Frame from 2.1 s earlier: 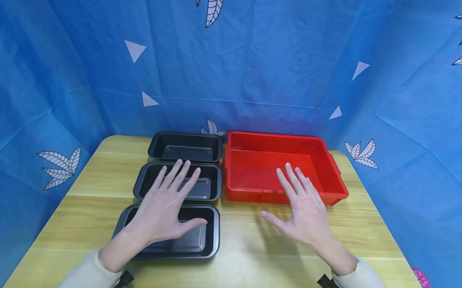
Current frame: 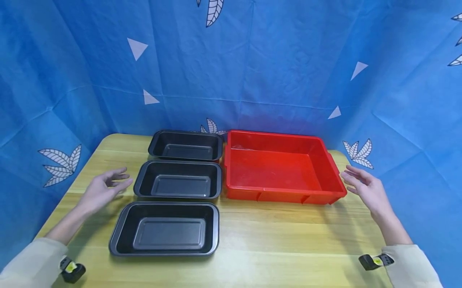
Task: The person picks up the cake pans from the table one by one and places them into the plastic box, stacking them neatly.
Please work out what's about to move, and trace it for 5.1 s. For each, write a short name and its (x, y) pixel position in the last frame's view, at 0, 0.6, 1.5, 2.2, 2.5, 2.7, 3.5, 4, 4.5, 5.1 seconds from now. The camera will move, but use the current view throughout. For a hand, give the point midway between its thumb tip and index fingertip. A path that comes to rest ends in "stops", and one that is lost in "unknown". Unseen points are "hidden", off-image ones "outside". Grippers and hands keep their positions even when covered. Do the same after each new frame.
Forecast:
black loaf pan: (179, 181) (179, 181) (179, 181) (178, 181) (178, 182) (178, 181) (175, 179) (169, 173) (169, 165) (181, 154)
left hand: (134, 173) (140, 173) (145, 170) (147, 173) (146, 174) (147, 173) (142, 170) (136, 165) (135, 157) (146, 146)
right hand: (344, 169) (341, 167) (337, 168) stops

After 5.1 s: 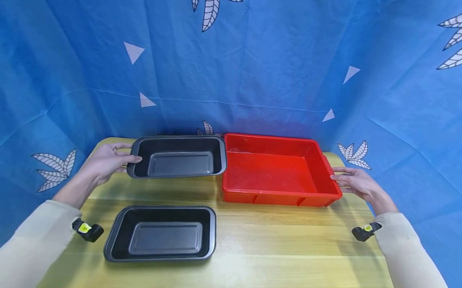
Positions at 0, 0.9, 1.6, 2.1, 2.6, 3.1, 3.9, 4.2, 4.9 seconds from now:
black loaf pan: (178, 157) (204, 150) (233, 148) (253, 149) (267, 153) (278, 159) (284, 163) (285, 167) (284, 169)
left hand: (142, 150) (169, 143) (197, 143) (216, 143) (231, 147) (243, 151) (251, 155) (253, 159) (254, 159)

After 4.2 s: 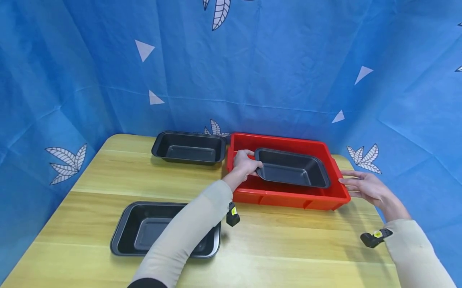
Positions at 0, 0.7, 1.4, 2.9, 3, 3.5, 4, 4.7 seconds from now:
left hand: (260, 159) (260, 159) (259, 159) (208, 160) (203, 161) (174, 174) (154, 190) (147, 204)

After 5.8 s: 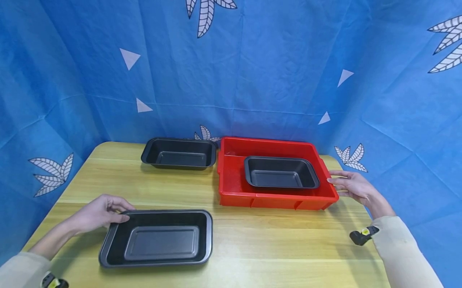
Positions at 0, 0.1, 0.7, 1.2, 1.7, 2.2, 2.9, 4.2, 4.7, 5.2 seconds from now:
black loaf pan: (157, 238) (159, 238) (166, 237) (170, 234) (175, 225) (186, 211) (209, 194) (250, 170) (262, 165) (275, 166)
left hand: (136, 213) (137, 213) (142, 211) (146, 207) (151, 196) (159, 184) (181, 167) (221, 147) (234, 144) (247, 146)

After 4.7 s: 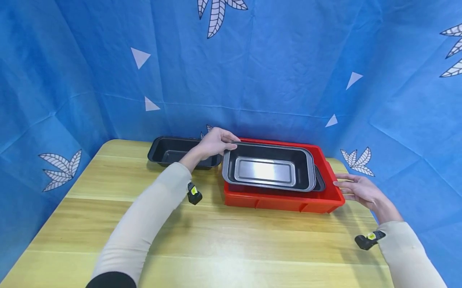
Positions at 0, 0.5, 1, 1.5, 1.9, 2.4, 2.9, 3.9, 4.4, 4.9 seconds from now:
black loaf pan: (269, 166) (281, 168) (288, 169) (288, 171) (282, 175) stops
left hand: (240, 145) (253, 147) (260, 149) (261, 152) (257, 155) (256, 155) (254, 156) (239, 144) (217, 136) (189, 131)

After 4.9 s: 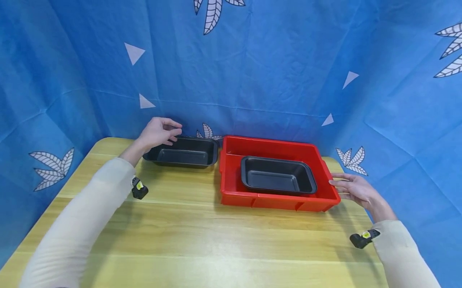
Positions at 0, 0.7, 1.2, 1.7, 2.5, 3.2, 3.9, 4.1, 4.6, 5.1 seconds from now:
left hand: (185, 129) (153, 134) (147, 143) (152, 143) (154, 142) (153, 147) (151, 151) (150, 151) (146, 152) (145, 152)

